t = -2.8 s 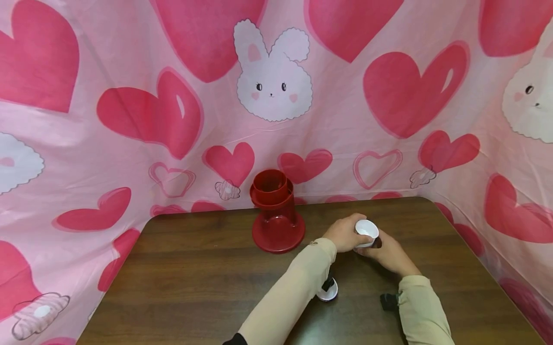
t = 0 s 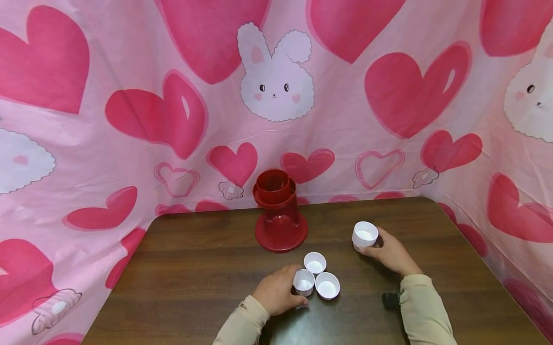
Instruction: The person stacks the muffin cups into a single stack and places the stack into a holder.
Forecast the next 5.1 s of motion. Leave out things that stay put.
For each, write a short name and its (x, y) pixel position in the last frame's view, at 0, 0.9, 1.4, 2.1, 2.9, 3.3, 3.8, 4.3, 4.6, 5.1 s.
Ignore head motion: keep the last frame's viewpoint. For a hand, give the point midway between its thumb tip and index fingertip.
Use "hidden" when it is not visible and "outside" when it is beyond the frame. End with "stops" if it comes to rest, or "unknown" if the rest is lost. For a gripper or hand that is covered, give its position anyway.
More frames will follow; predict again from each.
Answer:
white muffin cup: (303, 282) (291, 281) (295, 252) (337, 233) (365, 233) stops
left hand: (306, 290) (294, 284) (299, 254) (341, 233) (370, 233) (365, 236) (355, 244) (323, 263) (321, 271) (317, 264)

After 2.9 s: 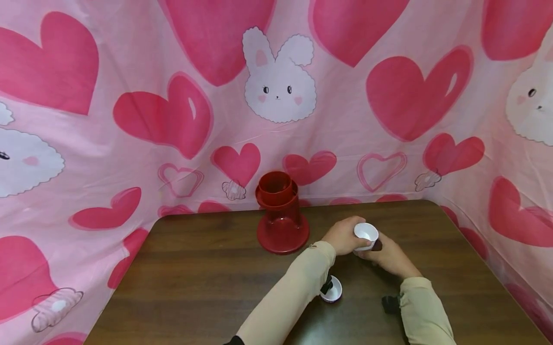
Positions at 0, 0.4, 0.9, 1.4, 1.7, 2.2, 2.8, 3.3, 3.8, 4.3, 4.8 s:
white muffin cup: (316, 264) (316, 264) (316, 264) (316, 264) (317, 266) (313, 261) (326, 242) (348, 227) (363, 228) (365, 234) (364, 235)
left hand: (371, 234) (366, 237) (356, 244) (324, 262) (322, 270) (317, 264) (332, 243) (354, 227) (369, 228) (370, 233) (363, 237)

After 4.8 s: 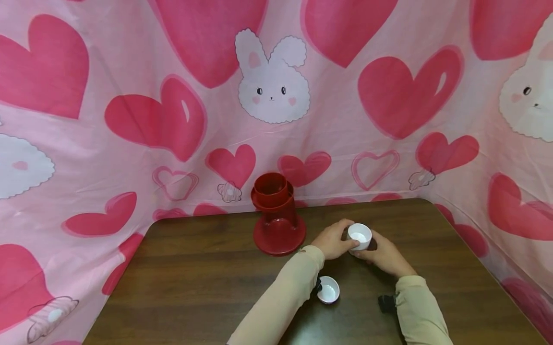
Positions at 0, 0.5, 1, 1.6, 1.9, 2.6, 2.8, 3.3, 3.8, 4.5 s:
white muffin cup: (327, 289) (327, 289) (330, 293) (329, 291) (328, 286) (326, 276) (326, 271) (334, 245) (348, 227) (361, 229)
left hand: (359, 236) (341, 274) (336, 301) (334, 297) (334, 292) (333, 279) (332, 273) (340, 247) (353, 225) (367, 225)

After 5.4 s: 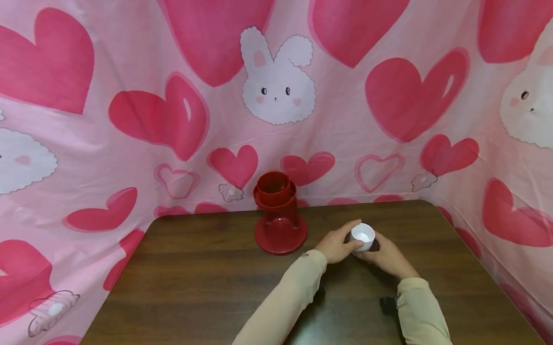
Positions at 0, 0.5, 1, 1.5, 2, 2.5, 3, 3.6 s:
stack of white muffin cups: (362, 239) (360, 239) (357, 238) (346, 219) (337, 198) (311, 170) (275, 163) (270, 178)
white muffin cup: (363, 234) (362, 234) (358, 233) (347, 213) (338, 192) (311, 163) (275, 155) (270, 172)
left hand: (364, 234) (361, 236) (357, 239) (344, 218) (333, 197) (303, 169) (267, 161) (262, 178)
right hand: (361, 246) (366, 242) (363, 241) (352, 221) (342, 201) (314, 171) (279, 162) (273, 178)

